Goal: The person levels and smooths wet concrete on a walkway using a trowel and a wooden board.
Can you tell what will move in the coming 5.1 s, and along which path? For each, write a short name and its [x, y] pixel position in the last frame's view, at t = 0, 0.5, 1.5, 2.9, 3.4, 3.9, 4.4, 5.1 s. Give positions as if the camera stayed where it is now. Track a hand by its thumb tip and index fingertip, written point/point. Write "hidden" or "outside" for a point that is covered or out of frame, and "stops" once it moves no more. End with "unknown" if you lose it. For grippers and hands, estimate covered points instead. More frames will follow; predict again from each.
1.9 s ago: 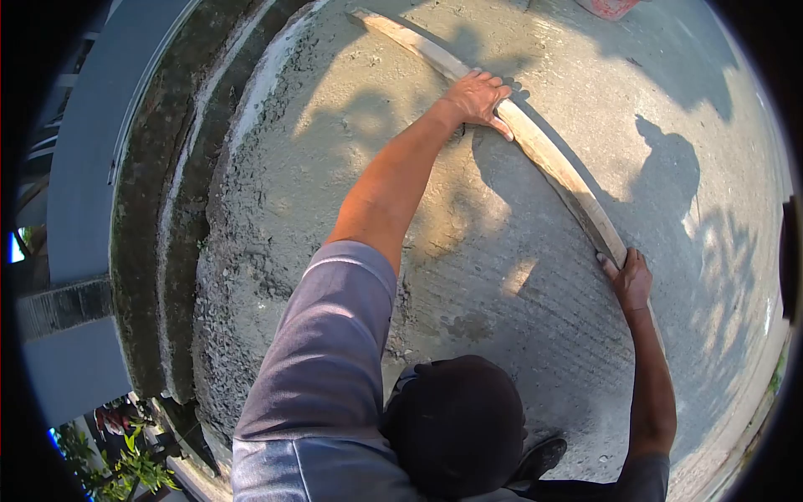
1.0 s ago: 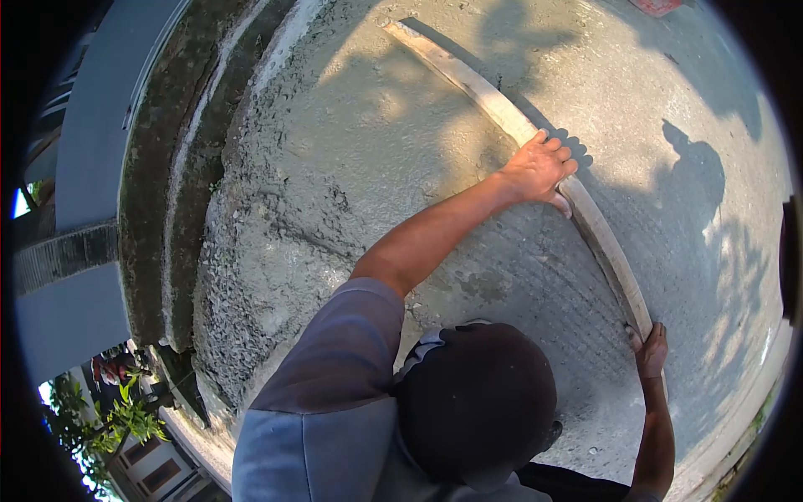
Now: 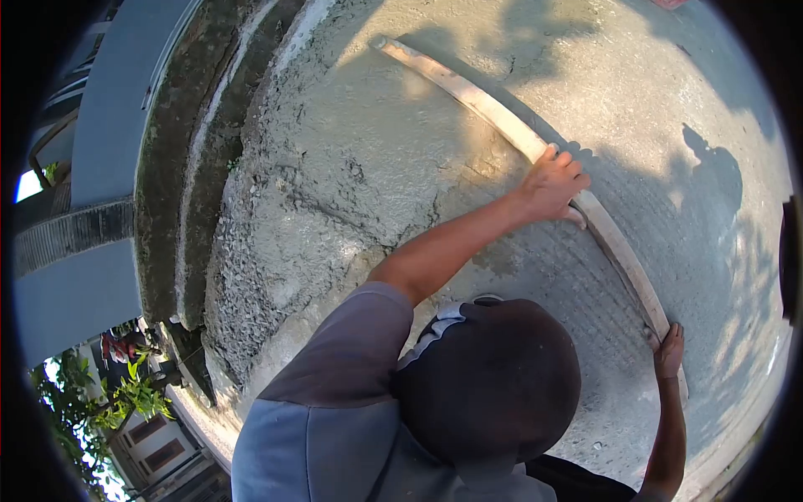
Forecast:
long wooden board: [582, 201] [480, 215] [508, 168] [638, 139] [550, 130] [539, 249] [679, 251] [608, 75]
left hand: [575, 229]/[575, 186] [433, 217]/[414, 177] [461, 150]/[451, 105] [622, 134]/[628, 98] [505, 113]/[499, 72] [523, 255]/[519, 221] [672, 265]/[690, 236] [557, 47]/[548, 5]
right hand: [645, 340]/[666, 333] [584, 279]/[602, 265] [575, 268]/[599, 265] [652, 279]/[669, 287] [612, 229]/[637, 229] [621, 348]/[640, 336] [641, 386]/[652, 391] [644, 149]/[665, 155]

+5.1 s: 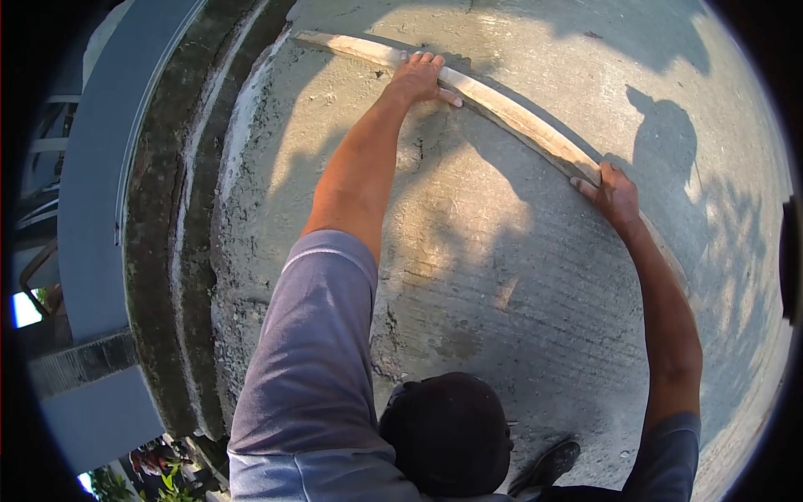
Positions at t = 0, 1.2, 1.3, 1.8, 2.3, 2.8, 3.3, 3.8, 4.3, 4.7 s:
long wooden board: [517, 118] [588, 280] [591, 264] [482, 327] [524, 340] [483, 258] [556, 231] [472, 308] [543, 276] [523, 303]
left hand: [459, 108]/[439, 62] [595, 320]/[588, 282] [590, 302]/[583, 260] [451, 342]/[419, 314] [524, 367]/[509, 339] [430, 250]/[405, 205] [537, 248]/[532, 203] [423, 313]/[408, 282] [532, 295]/[526, 260] [485, 301]/[473, 257]
right hand: [575, 183]/[600, 178] [665, 362]/[683, 349] [664, 353]/[680, 340] [590, 345]/[603, 328] [632, 379]/[648, 363] [562, 316]/[583, 303] [621, 339]/[640, 332] [577, 347]/[589, 328] [624, 357]/[641, 341] [609, 361]/[623, 348]

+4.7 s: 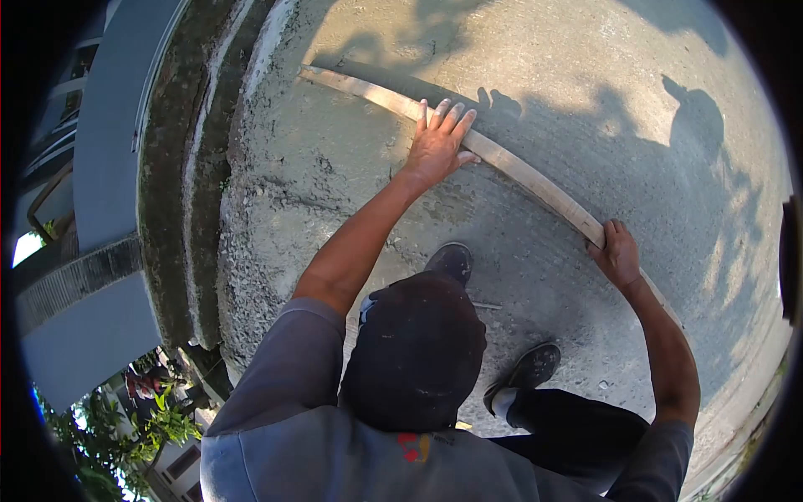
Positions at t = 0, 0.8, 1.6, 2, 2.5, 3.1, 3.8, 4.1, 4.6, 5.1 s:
long wooden board: [509, 163] [631, 407] outside [466, 437] [465, 365] [401, 340] [380, 352] [439, 353] [378, 342] [376, 332]
left hand: [475, 157]/[467, 115] outside [254, 490]/[254, 483] [341, 460]/[337, 442] [433, 374]/[440, 355] [362, 334]/[357, 310] [345, 352]/[334, 332] [424, 375]/[423, 365] [351, 349]/[341, 333] [343, 332]/[333, 314]
right hand: [591, 246]/[605, 234] outside outside outside [517, 438]/[528, 438] [486, 397]/[495, 393] [474, 400]/[488, 393] [503, 435]/[521, 434] [487, 405]/[498, 399] [475, 397]/[485, 392]

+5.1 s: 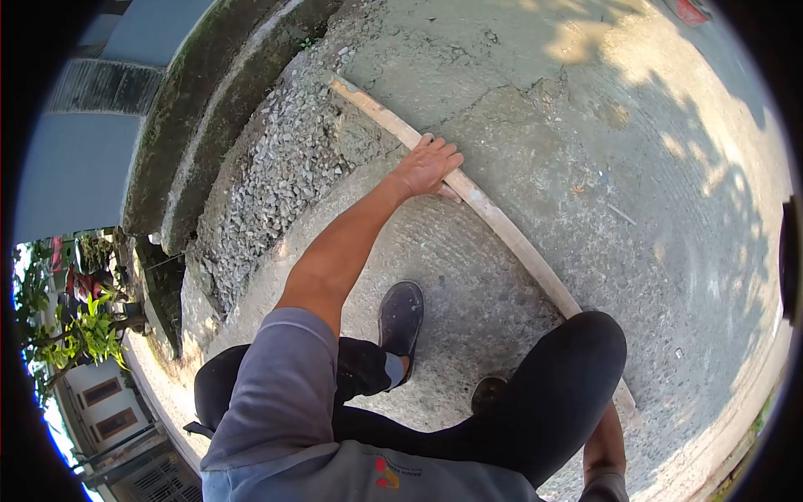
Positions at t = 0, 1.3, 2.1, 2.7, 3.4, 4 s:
long wooden board: [496, 220] [541, 258] [533, 257] [486, 244] [524, 184] [492, 169]
left hand: [456, 201]/[458, 168] [532, 275]/[548, 249] [526, 276]/[534, 246] [466, 245]/[464, 213] [495, 157]/[501, 122] [453, 144]/[457, 104]
right hand: [576, 346]/[588, 340] [555, 387]/[567, 384] [568, 393]/[579, 384] [565, 350]/[576, 346] [551, 294]/[568, 293] [531, 273]/[549, 264]

